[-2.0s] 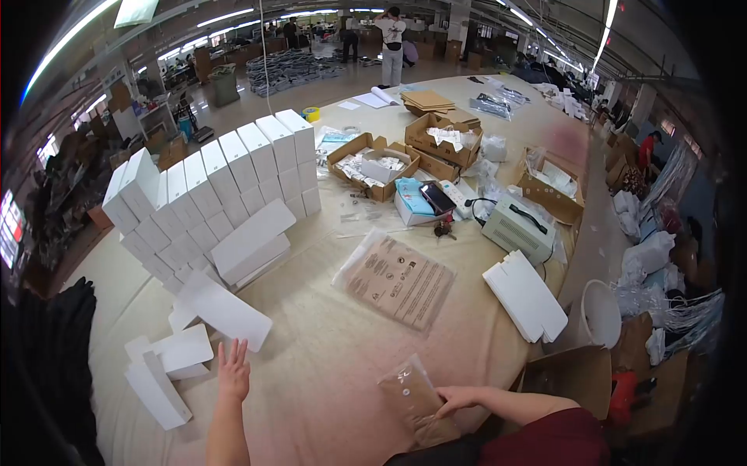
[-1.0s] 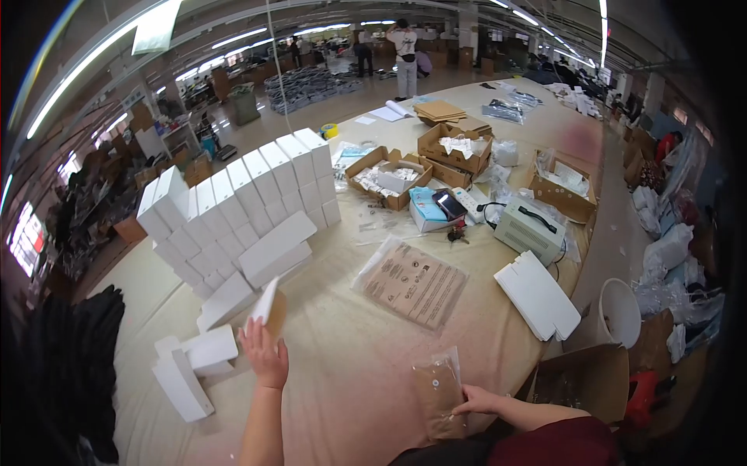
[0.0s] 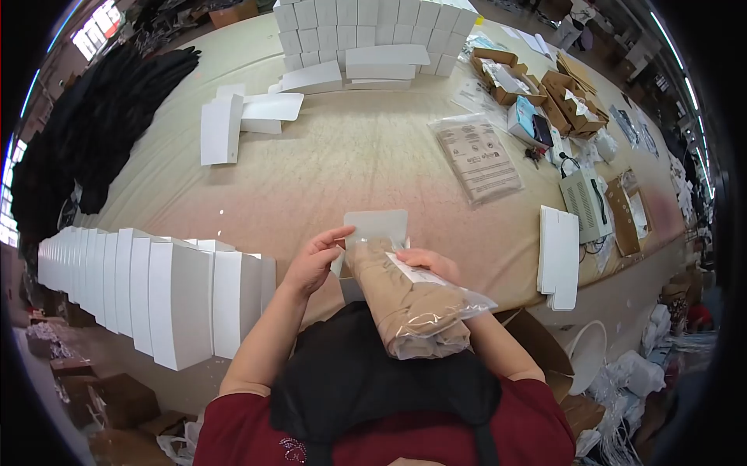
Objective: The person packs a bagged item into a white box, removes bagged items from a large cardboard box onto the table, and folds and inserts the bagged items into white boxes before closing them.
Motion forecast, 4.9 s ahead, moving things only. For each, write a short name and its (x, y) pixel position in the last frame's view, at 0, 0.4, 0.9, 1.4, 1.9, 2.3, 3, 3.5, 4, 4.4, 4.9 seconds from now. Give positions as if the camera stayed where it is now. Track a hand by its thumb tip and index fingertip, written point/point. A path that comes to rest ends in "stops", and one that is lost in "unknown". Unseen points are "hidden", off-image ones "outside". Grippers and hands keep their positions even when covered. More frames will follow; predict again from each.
tan garment in clear plastic bag: (409, 301) (368, 264) (378, 277) (372, 289) (381, 285) (380, 286) hidden hidden hidden hidden hidden
white cardboard box: (371, 239) (372, 292) (381, 268) (381, 276) (382, 281) (382, 281) (373, 258) (371, 260) stops
left hand: (343, 251)/(353, 234) (355, 273)/(364, 253) (362, 292)/(370, 262) (363, 287)/(376, 271) (366, 282)/(371, 265) (366, 281)/(370, 266) (352, 225)/(354, 219) (348, 211)/(352, 215) (350, 218)/(353, 222) (351, 220)/(353, 226) (362, 224)/(361, 215)
right hand: (408, 269)/(399, 256) (395, 274)/(383, 252) (400, 297)/(403, 274) (393, 295)/(380, 281) (414, 285)/(410, 274) (393, 286)/(394, 263) (385, 226)/(383, 215) (378, 207)/(377, 210) (378, 218)/(377, 219) stops

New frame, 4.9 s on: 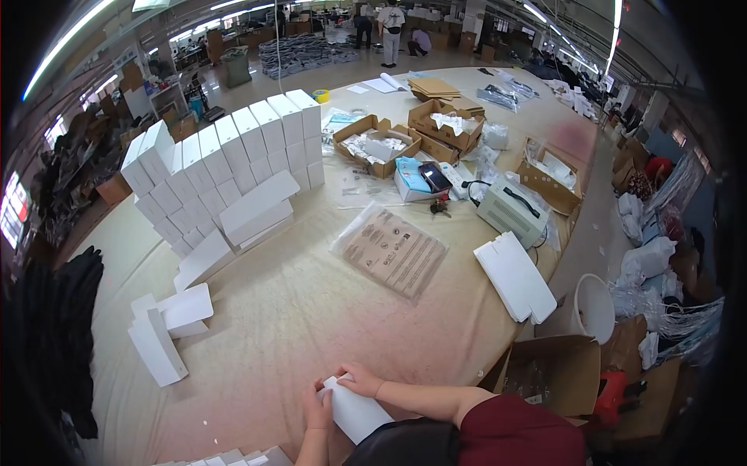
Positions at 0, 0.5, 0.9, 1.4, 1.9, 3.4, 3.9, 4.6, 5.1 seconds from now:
white cardboard box: (356, 409) (358, 413) (359, 413) (357, 411) (359, 407) outside outside stops
white cardboard box: (156, 344) (156, 344) (156, 344) (156, 344) (156, 344) (156, 344) (156, 344) (122, 351) (176, 309)
left hand: (329, 391)/(323, 383) (334, 388)/(333, 381) (333, 389)/(331, 384) (329, 385)/(331, 381) (360, 421)/(341, 408) outside (243, 360)/(211, 360) (140, 356)/(118, 367) (180, 319)/(159, 302)
right hand: (338, 380)/(337, 375) (336, 385)/(334, 379) (339, 385)/(334, 381) (336, 382)/(334, 380) (352, 383)/(348, 376) (380, 405)/(374, 400) (417, 313)/(419, 310) (428, 297)/(428, 298) (426, 300)/(426, 301)

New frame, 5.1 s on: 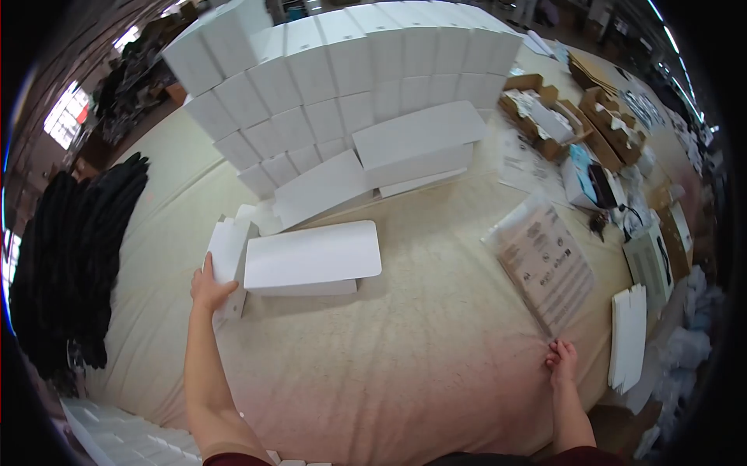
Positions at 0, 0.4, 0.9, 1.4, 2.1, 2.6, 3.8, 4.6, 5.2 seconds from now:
tan garment in clear plastic bag: (543, 263) (542, 263) (536, 283) (512, 380) (470, 427) (464, 422) (466, 425) (462, 415) (479, 429)
white cardboard box: (230, 263) (250, 294) (434, 355) (386, 388) stops
left hand: (233, 286)/(206, 254) (241, 310)/(228, 293) (455, 409)/(412, 375) (490, 462)/(504, 450) outside outside (439, 465)/(444, 453) (451, 408)/(440, 406) (483, 444)/(468, 436)
right hand: (561, 341)/(558, 341) (564, 332)/(561, 330) (546, 333)/(543, 333) (485, 433)/(481, 433) outside/(501, 465) (509, 444)/(505, 443) (506, 427)/(501, 423) (476, 413)/(478, 395) (494, 443)/(488, 422)

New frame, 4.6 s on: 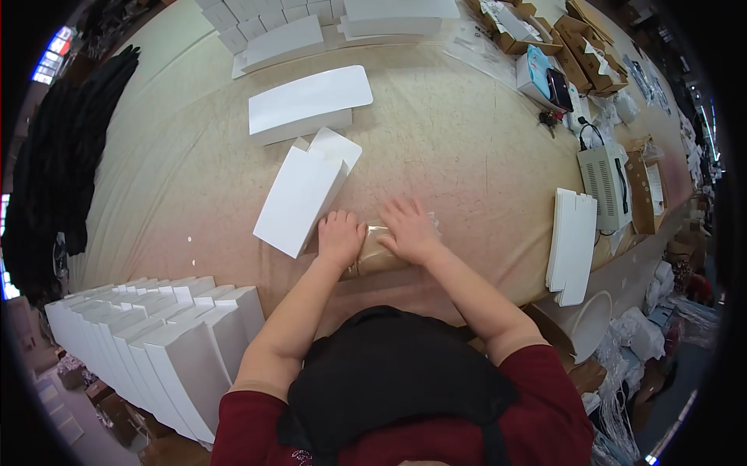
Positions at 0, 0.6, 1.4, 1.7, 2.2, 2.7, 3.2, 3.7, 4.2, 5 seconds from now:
tan garment in clear plastic bag: (379, 247) (393, 265) (458, 262) (467, 290) (416, 320) (410, 390) (421, 413) (395, 409) (386, 369) (393, 362)
white cardboard box: (303, 196) (303, 196) (336, 198) (365, 290) (381, 333) (389, 303) (395, 305) (407, 337) (394, 326) (397, 336)
left hand: (363, 225)/(354, 223) (390, 271)/(376, 259) (322, 156)/(317, 157) (334, 286)/(353, 267) (338, 333)/(348, 316) (371, 347)/(371, 323) (366, 341)/(372, 329) (375, 344)/(383, 333) (381, 384)/(391, 355) (381, 357)/(384, 346)
right hand: (385, 232)/(390, 215) (404, 279)/(400, 252) (457, 286)/(459, 272) (473, 318)/(467, 285) (414, 342)/(424, 316) (432, 390)/(430, 371) (440, 405)/(437, 390) (427, 402)/(423, 392) (418, 368)/(415, 357) (411, 372)/(409, 362)

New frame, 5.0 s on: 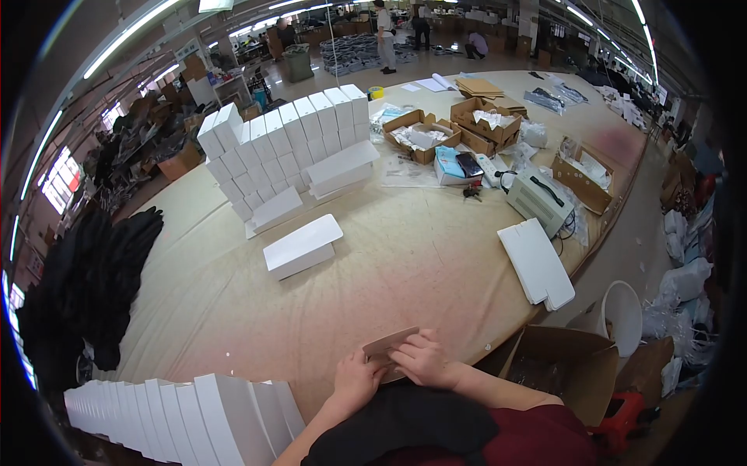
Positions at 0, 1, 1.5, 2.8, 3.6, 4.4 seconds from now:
white cardboard box: (390, 355) (395, 353) (399, 366) (370, 332) (372, 338) (371, 339)
left hand: (381, 371)/(381, 363) (389, 370)/(381, 350) (377, 384)/(381, 374) (347, 319)/(352, 317) (355, 327)/(355, 329) (366, 323)/(365, 318)
right hand: (401, 365)/(394, 355) (412, 356)/(409, 336) (425, 373)/(410, 362) (373, 313)/(372, 313) (375, 324)/(375, 322) (369, 322)/(367, 318)

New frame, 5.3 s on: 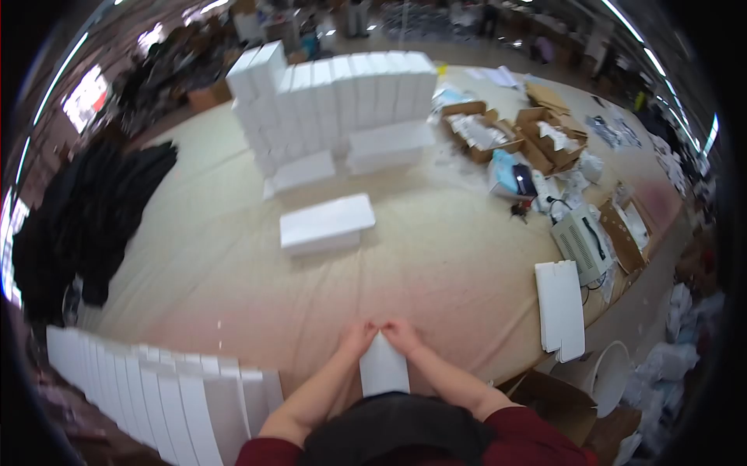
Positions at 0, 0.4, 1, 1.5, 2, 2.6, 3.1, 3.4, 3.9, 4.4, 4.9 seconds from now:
white cardboard box: (384, 365) (373, 379) (296, 403) (311, 409) (330, 422) hidden hidden hidden hidden hidden hidden
tan garment in clear plastic bag: hidden hidden hidden (507, 419) (507, 419) (507, 419) (507, 419) (505, 425) (509, 425) (509, 423) (525, 432)
left hand: (376, 328)/(371, 324) (381, 390)/(366, 366) (320, 407)/(321, 387) (331, 395)/(320, 369) (398, 419)/(401, 403) (529, 429)/(539, 414) (517, 410)/(518, 401) (525, 406)/(527, 397) (523, 412)/(522, 404) (525, 413)/(517, 408) (533, 431)/(531, 423)
right hand: (383, 329)/(382, 327) (399, 345)/(399, 331) (400, 398)/(397, 384) outside/(484, 464) outside outside outside outside outside outside outside

